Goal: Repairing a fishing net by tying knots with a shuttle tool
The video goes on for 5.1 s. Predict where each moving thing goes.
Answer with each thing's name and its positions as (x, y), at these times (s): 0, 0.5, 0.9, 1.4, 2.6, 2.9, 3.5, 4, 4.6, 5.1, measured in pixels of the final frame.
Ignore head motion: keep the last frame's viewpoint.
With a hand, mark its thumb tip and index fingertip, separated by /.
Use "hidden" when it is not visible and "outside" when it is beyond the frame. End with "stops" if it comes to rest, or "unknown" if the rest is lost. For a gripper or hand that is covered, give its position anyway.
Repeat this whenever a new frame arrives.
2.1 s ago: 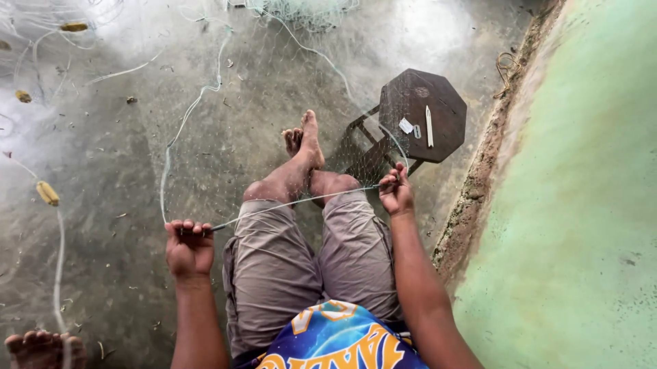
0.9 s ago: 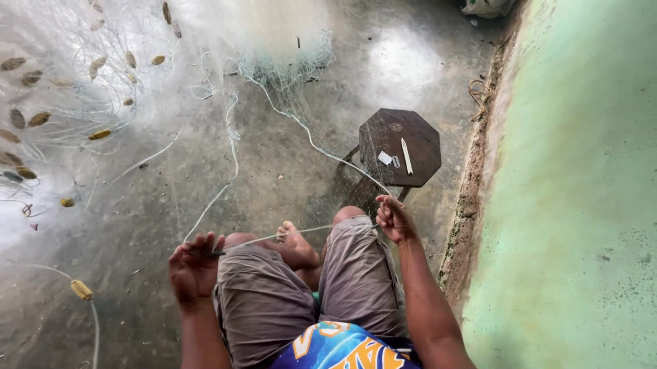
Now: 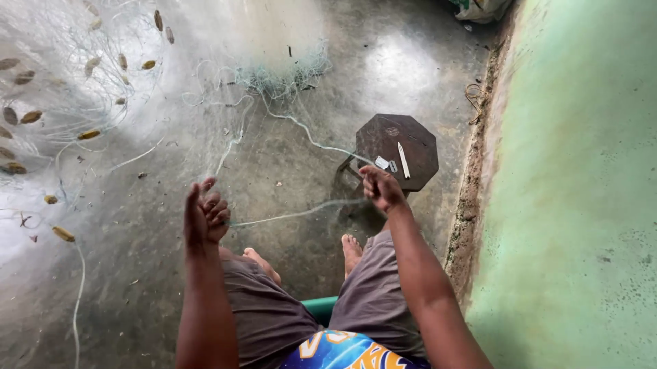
clear fishing net with pale blue edge rope: (293, 174) (288, 144) (283, 147) (285, 151) (274, 143) (274, 143) (277, 142) (284, 147) (270, 167) (282, 177)
left hand: (199, 187)/(210, 185) (190, 168)/(195, 168) (231, 158)/(234, 151) (229, 151)/(232, 157) (240, 133)/(243, 138) (242, 132)/(250, 142) (244, 134)/(244, 135) (236, 146)/(235, 148) (210, 210)/(211, 211) (198, 232)/(200, 230)
right hand: (367, 168)/(362, 169) (379, 146)/(376, 151) (353, 149)/(350, 148) (335, 152)/(334, 152) (341, 148)/(338, 150) (341, 149)/(339, 151) (348, 146)/(345, 147) (353, 144)/(349, 145) (354, 172)/(351, 175) (368, 189)/(363, 189)

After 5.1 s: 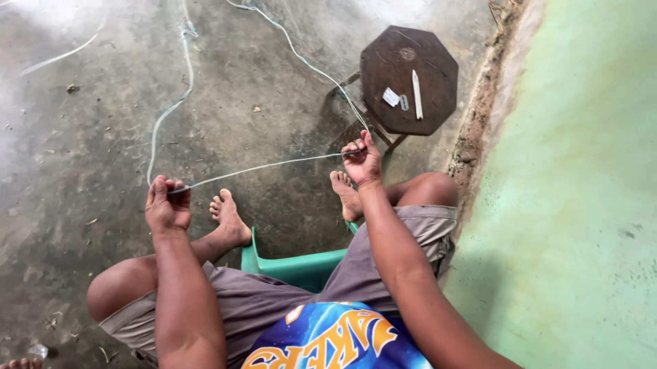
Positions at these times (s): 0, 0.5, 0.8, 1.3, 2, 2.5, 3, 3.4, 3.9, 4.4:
clear fishing net with pale blue edge rope: (262, 111) (261, 114) (260, 117) (256, 125) (288, 122) (312, 142) (292, 158) (296, 158) (284, 154) (279, 155)
left hand: (157, 178)/(159, 175) (150, 186)/(155, 185) (150, 191)/(157, 189) (153, 191)/(162, 188) (204, 166)/(220, 164) (287, 180)/(289, 181) (281, 201)/(277, 197) (284, 198)/(282, 195) (271, 203)/(269, 204) (253, 211)/(253, 211)
right hand: (368, 131)/(363, 130) (369, 135)/(364, 132) (369, 135)/(364, 132) (353, 137)/(351, 136) (383, 170)/(379, 171) (366, 169)/(363, 171) (343, 172)/(342, 177) (344, 173)/(343, 177) (338, 173)/(335, 176) (329, 173)/(321, 171)

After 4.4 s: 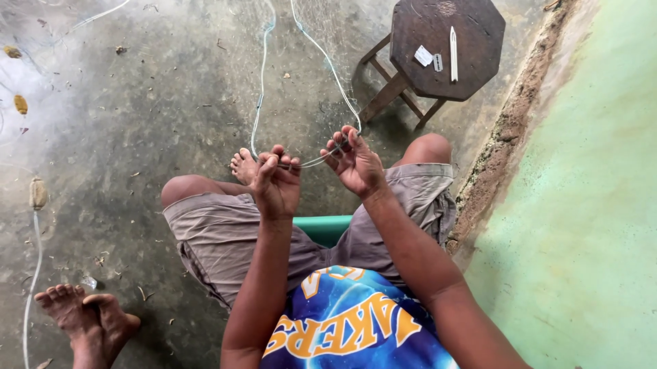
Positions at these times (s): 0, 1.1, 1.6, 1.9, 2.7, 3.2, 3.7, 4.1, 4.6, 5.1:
clear fishing net with pale blue edge rope: (303, 108) (285, 109) (275, 110) (247, 104) (246, 95) (241, 110) (243, 117) (234, 126) (241, 126) (241, 131)
metal razor blade: (438, 63) (438, 63) (438, 63) (438, 63) (438, 79) (430, 84) (289, 159) (244, 186) (238, 190) (240, 192)
left hand: (273, 161)/(273, 161) (244, 174)/(247, 175) (246, 173)/(248, 174) (236, 177)/(237, 177) (223, 177)/(224, 176) (238, 176)/(239, 179) (248, 180)/(241, 182) (245, 186)/(241, 189) (250, 187)/(246, 190) (252, 189)/(248, 191)
right hand: (353, 132)/(345, 129) (327, 146)/(328, 144) (320, 143)/(321, 142) (339, 114)/(341, 109) (416, 99)/(436, 77) (434, 83)/(434, 81) (302, 160)/(303, 148) (268, 179)/(268, 173) stops

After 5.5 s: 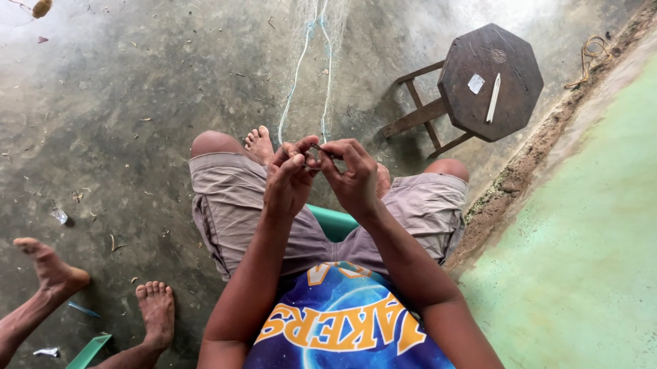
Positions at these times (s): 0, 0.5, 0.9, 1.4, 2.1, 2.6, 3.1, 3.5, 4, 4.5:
clear fishing net with pale blue edge rope: (307, 100) (306, 100) (309, 99) (317, 98) (322, 100) (311, 100) (308, 101) (310, 102) (311, 102) (338, 100)
metal razor blade: (316, 148) (323, 146) (347, 143) (357, 139) (361, 139) (342, 149) (338, 147) (337, 148) (369, 138) (391, 133)
left hand: (300, 157)/(293, 159) (298, 158)/(293, 160) (303, 151)/(297, 153) (314, 149)/(302, 150) (318, 155)/(306, 152) (320, 157)/(305, 154) (323, 156)/(307, 154) (324, 156)/(307, 155) (315, 155)/(301, 153) (299, 151)/(296, 154)
right hand: (322, 151)/(324, 148) (328, 153)/(329, 146) (350, 145)/(349, 144) (363, 143)/(359, 139) (355, 146)/(354, 143) (332, 159)/(337, 158) (332, 157)/(333, 157) (331, 157)/(334, 157) (359, 149)/(360, 145) (394, 135)/(391, 135)

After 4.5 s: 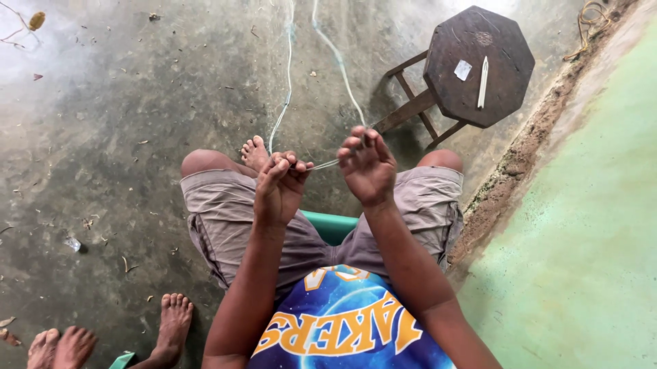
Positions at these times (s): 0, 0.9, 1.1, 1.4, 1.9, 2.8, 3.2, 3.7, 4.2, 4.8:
clear fishing net with pale blue edge rope: (316, 108) (367, 103) (387, 97) (404, 99) (401, 101) (343, 115) (343, 129) (346, 135) (343, 140) (299, 135)
metal razor blade: (369, 137) (433, 166) (448, 166) (460, 168) (454, 168) (403, 172) (396, 170) (395, 177) (382, 170) (343, 191)
left hand: (284, 163)/(281, 166) (347, 142)/(350, 137) (385, 172)/(388, 161) unknown
right hand: (378, 136)/(375, 136) (443, 166)/(441, 165) (458, 168)/(457, 168) (471, 165)/(469, 164) (463, 168)/(461, 168) (412, 169)/(408, 169) (407, 170)/(404, 171) (407, 176)/(403, 176) (392, 170)/(388, 169) (345, 196)/(348, 194)

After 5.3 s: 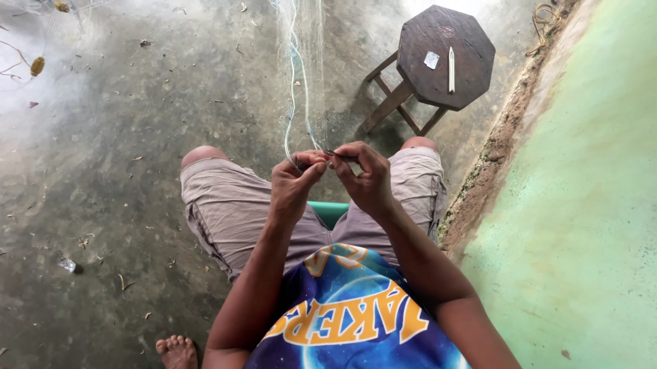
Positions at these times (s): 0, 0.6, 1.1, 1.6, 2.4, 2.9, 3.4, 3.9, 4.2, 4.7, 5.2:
clear fishing net with pale blue edge rope: (300, 113) (292, 113) (290, 109) (301, 112) (284, 111) (285, 110) (289, 112) (288, 113) (287, 113) (282, 106) (266, 93)
metal razor blade: (331, 153) (329, 152) (347, 146) (333, 151) (329, 154) (320, 151) (317, 151) (316, 151) (317, 151) (365, 142) (403, 136)
left hand: (327, 164)/(322, 162) (328, 164)/(322, 162) (305, 158)/(305, 155) (300, 156)/(301, 155) (294, 156)/(293, 154) (294, 156)/(292, 156) (297, 159)/(295, 157) (298, 159)/(296, 157) (299, 159)/(296, 157) (296, 160)/(288, 156) (282, 151)/(272, 140)
right hand: (335, 156)/(337, 155) (333, 155)/(336, 154) (344, 150)/(345, 151) (331, 157)/(334, 157) (328, 158)/(332, 158) (321, 156)/(324, 157) (320, 156)/(323, 156) (320, 157)/(323, 157) (319, 156)/(323, 156) (363, 142)/(364, 141) (404, 138)/(408, 139)

